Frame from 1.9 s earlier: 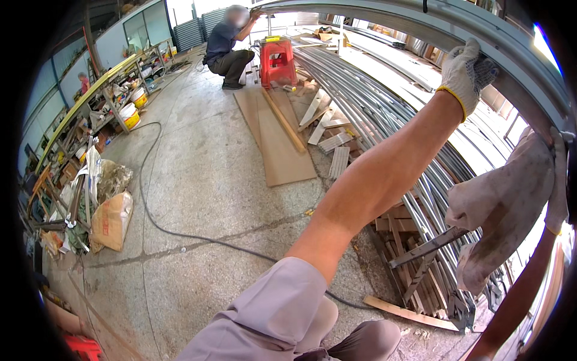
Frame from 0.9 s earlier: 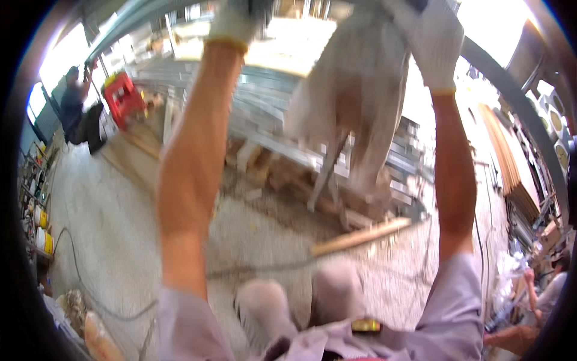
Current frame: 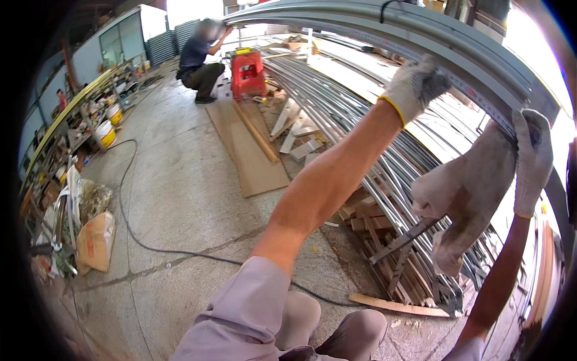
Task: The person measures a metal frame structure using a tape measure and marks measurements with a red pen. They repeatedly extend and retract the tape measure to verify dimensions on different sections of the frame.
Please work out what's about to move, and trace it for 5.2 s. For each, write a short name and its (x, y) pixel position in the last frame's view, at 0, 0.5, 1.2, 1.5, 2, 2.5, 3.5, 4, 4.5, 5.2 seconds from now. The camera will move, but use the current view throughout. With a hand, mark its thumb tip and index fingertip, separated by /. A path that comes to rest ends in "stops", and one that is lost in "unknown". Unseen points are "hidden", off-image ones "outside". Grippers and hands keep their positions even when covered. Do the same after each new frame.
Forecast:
long white measuring tape blade: (388, 45) (375, 25) (367, 20) (363, 16) (358, 17) (384, 37) hidden hidden hidden hidden
left hand: (429, 58)/(432, 64) (417, 30)/(426, 39) (432, 30)/(431, 37) (434, 28)/(432, 33) (428, 32)/(424, 36) (413, 48)/(417, 54) (431, 80)/(437, 62) (402, 30)/(421, 38) (414, 27)/(437, 44) (444, 53)/(452, 67)
right hand: (519, 115)/(523, 114) (514, 98)/(519, 99) (518, 95)/(519, 101) (520, 93)/(522, 103) (513, 92)/(515, 101) (504, 103)/(513, 97) (507, 105)/(513, 97) unknown

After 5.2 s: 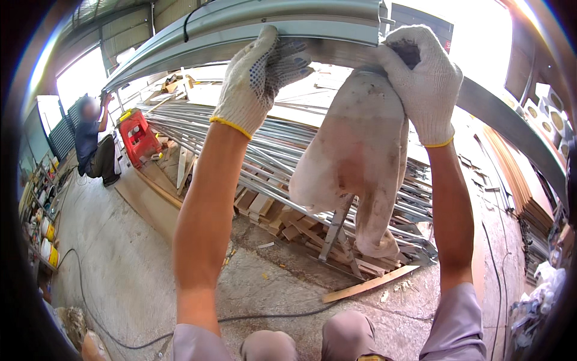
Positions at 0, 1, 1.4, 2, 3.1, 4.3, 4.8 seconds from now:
blue and yellow tape measure: hidden (227, 2) (227, 2) (227, 2) (227, 2) (225, 21) (227, 20)
short grey metal strip: hidden (311, 11) (311, 11) (311, 11) (402, 2) outside outside
left hand: (266, 29)/(287, 38) (275, 80)/(301, 82) (259, 73)/(288, 94) (275, 80)/(297, 102) (253, 82)/(274, 109) (310, 117)/(320, 136) (302, 92)/(315, 118)
right hand: (380, 45)/(390, 36) (447, 134)/(458, 128) (520, 122)/(522, 122) outside/(353, 5) (412, 0)/(411, 24) (220, 27)/(233, 19) (219, 16)/(235, 15)

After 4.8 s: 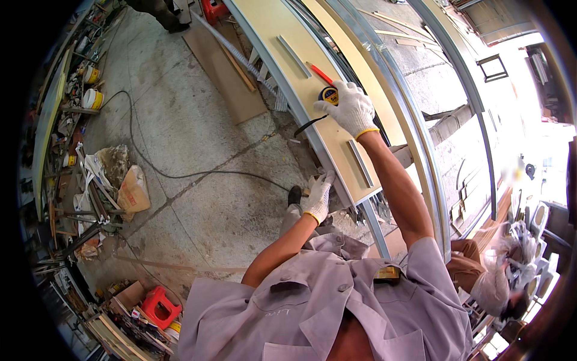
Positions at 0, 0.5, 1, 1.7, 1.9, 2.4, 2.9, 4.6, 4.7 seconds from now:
blue and yellow tape measure: (329, 96) (332, 100) (332, 100) (328, 168) (365, 220) (395, 244) (381, 240) (353, 240) (351, 240)
left hand: (330, 173)/(333, 173) (321, 177)/(325, 177) (293, 180)/(297, 179) (331, 175)/(318, 146) (357, 215)/(354, 196) (384, 236)/(378, 226) (372, 241)/(367, 225) (335, 224)/(336, 224) (334, 221)/(335, 221)
right hand: (322, 104)/(339, 86) (354, 90)/(357, 85) (328, 73)/(334, 68) (327, 181)/(327, 152) (359, 232)/(361, 203) (384, 237)/(381, 229) (376, 233)/(373, 229) (379, 179)/(373, 174) (379, 179)/(373, 173)

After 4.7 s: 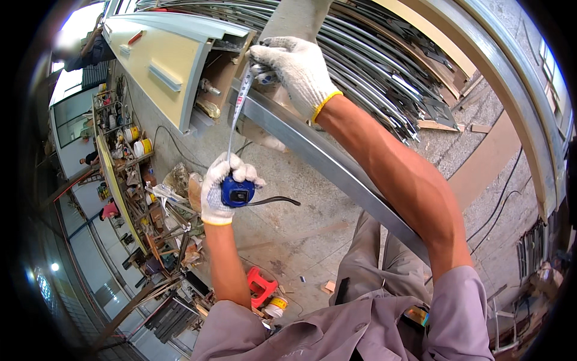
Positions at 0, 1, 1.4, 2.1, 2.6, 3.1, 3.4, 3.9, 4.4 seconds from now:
blue and yellow tape measure: (237, 191) (226, 173) (218, 171) (226, 159) (236, 151) (235, 153) (234, 154) (233, 154) (221, 162)
left hand: (222, 165)/(236, 163) (218, 145)/(240, 142) (217, 138)/(236, 134) (217, 133)/(234, 129) stops
right hand: (253, 51)/(261, 49) (255, 47)/(266, 44) (255, 45)/(262, 39) (265, 35)/(272, 30) (271, 32)/(274, 27) (270, 32)/(275, 28) (272, 32)/(275, 27) (270, 33)/(274, 27) (262, 39)/(271, 32)

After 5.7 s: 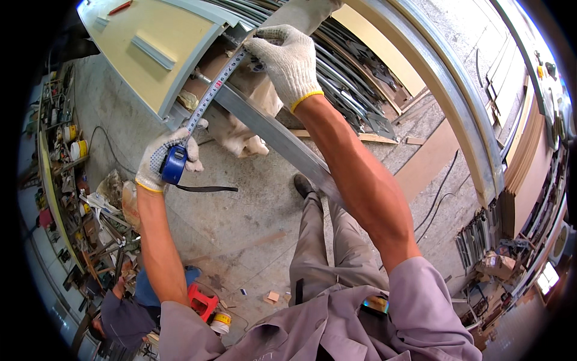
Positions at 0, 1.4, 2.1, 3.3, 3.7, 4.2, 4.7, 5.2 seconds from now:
blue and yellow tape measure: (174, 164) (183, 164) (191, 158) (192, 160) (204, 148) (204, 156) (198, 162) (197, 163)
left hand: (182, 128)/(201, 124) (189, 127)/(207, 124) (190, 127)/(203, 123) (192, 128)/(204, 128) (206, 120)/(215, 117) (202, 124)/(212, 126) (202, 127)/(216, 131) (206, 128)/(217, 131)
right hand: (250, 43)/(257, 39) (259, 43)/(263, 33) (267, 39)/(267, 31) (267, 42)/(266, 32) (273, 43)/(274, 34) (273, 48)/(275, 38) stops

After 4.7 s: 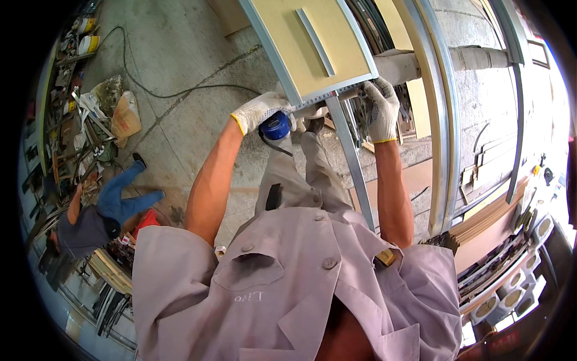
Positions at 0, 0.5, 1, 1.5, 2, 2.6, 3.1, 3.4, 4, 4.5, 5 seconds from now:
blue and yellow tape measure: (275, 125) (273, 125) (273, 124) (275, 126) (273, 154) (174, 156) (155, 123) (160, 130) (201, 164) (204, 174) (197, 164)
short grey metal strip: outside outside outside outside outside outside (150, 6) (193, 31) (276, 85) (262, 102) (262, 88)
left hand: (294, 104)/(297, 109) (295, 105)/(296, 109) (298, 104)/(298, 107) (304, 104)/(301, 108) (295, 138)/(298, 140) (177, 132)/(186, 133) (159, 90)/(168, 90) (172, 90)/(187, 91) (216, 124)/(233, 126) (226, 133)/(236, 136) (221, 126)/(239, 121)
right hand: (367, 85)/(370, 77) (367, 85)/(371, 78) (366, 84)/(370, 76) (366, 85)/(370, 76) (382, 116)/(391, 106) outside outside (228, 11)/(227, 18) (303, 52)/(288, 54) (303, 60)/(287, 52) (323, 52)/(301, 42)

